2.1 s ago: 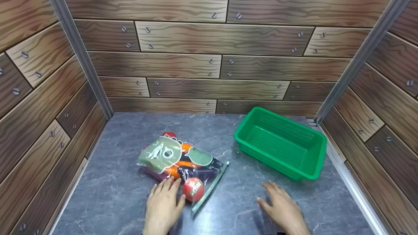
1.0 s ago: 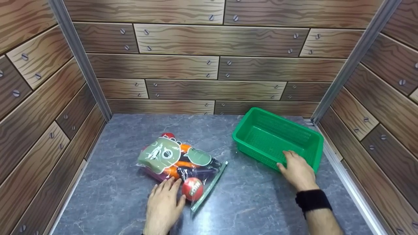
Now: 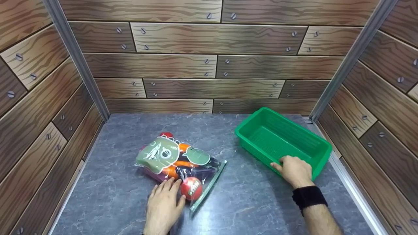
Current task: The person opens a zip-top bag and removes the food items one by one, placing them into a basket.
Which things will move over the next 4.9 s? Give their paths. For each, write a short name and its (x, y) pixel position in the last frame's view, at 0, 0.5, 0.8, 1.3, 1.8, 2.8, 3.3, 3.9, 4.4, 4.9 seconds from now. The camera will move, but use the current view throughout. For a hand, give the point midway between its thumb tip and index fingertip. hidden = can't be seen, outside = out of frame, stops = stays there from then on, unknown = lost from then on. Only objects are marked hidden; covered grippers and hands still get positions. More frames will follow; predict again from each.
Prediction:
green plastic basket: (283, 143) (306, 155) (309, 157) (314, 162) stops
clear zip-top bag with green print: (182, 167) (182, 167) (182, 167) (182, 167) (182, 167) (181, 164) (180, 159) (182, 158) (194, 156) (207, 151)
left hand: (190, 189) (191, 191) (191, 190) (192, 190) (200, 196) (204, 190) (200, 180) (204, 169) (198, 156) (199, 145)
right hand: (279, 167) (284, 169) (284, 170) (285, 174) (279, 161) (256, 163) (242, 170) (235, 166) (246, 153) (255, 144)

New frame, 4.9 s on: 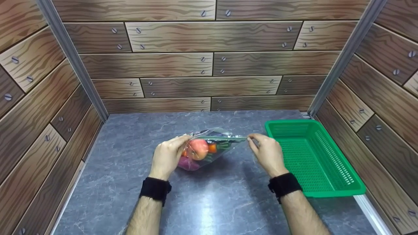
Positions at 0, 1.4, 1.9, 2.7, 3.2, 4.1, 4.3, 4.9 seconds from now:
clear zip-top bag with green print: (205, 149) (219, 153) (221, 154) (222, 156) (220, 155) stops
orange carrot with green top: (213, 148) (222, 151) (222, 152) (222, 154) (222, 153) (222, 151) stops
left hand: (196, 143) (212, 144) (234, 141) (236, 141) (245, 138) (227, 140) (221, 140) (203, 140)
right hand: (253, 141) (251, 134) (247, 137) (249, 140) (246, 142) (256, 137) (258, 137) (262, 137)

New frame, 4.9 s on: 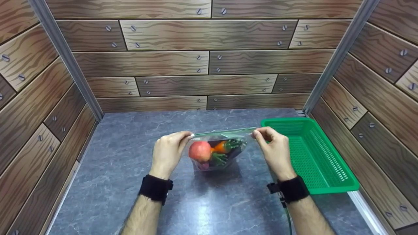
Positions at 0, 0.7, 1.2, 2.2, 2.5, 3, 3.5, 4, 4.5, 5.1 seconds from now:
clear zip-top bag with green print: (217, 150) (219, 151) (222, 157) (224, 159) (224, 159) (219, 162) (215, 158) (207, 159) stops
orange carrot with green top: (220, 148) (221, 148) (226, 156) (227, 155) (226, 158) (222, 160) (213, 153) (204, 155) stops
long dark purple eggplant: hidden hidden hidden hidden (229, 148) (225, 151) (216, 144) (208, 145) stops
left hand: (199, 138) (189, 139) (211, 151) (221, 146) (221, 138) (219, 137) (216, 138) (211, 139) (211, 136) (211, 135)
right hand: (258, 135) (262, 137) (259, 138) (261, 142) (257, 149) (247, 165) (239, 155) (224, 150) (237, 148) (240, 145)

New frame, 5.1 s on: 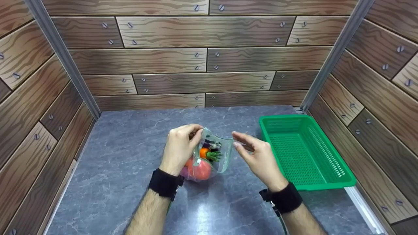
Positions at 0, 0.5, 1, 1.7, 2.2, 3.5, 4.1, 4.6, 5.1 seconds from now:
orange carrot with green top: (204, 153) (205, 153) (207, 154) (207, 146) (211, 144) (229, 138) (242, 135) (258, 132) (275, 128)
right hand: (238, 142) (226, 155) (226, 158) (227, 147) (230, 146) (254, 140) (270, 138) (287, 136) (303, 134)

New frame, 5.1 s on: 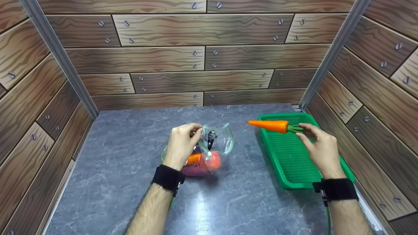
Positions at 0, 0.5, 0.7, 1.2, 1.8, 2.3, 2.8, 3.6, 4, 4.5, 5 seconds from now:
orange carrot with green top: (274, 126) (287, 130) (289, 131) (289, 140) (288, 150) (286, 157) (281, 159) stops
right hand: (301, 132) (311, 136) (313, 137) (310, 143) (308, 156) (304, 171) (300, 158) (272, 139) (255, 138) (237, 142) (225, 144)

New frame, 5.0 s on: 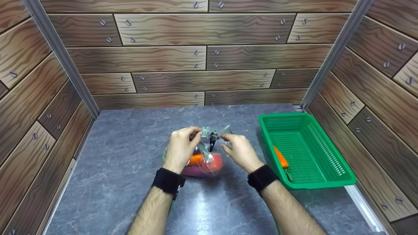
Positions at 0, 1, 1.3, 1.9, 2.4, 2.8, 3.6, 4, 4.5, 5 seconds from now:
long dark purple eggplant: hidden (211, 141) (211, 141) (214, 142) (217, 142) (223, 140) (236, 135) (249, 132) (267, 127) (283, 127)
right hand: (227, 144) (218, 145) (217, 146) (224, 146) (233, 145) (241, 144) (258, 139) (268, 137) (286, 135) (300, 137)

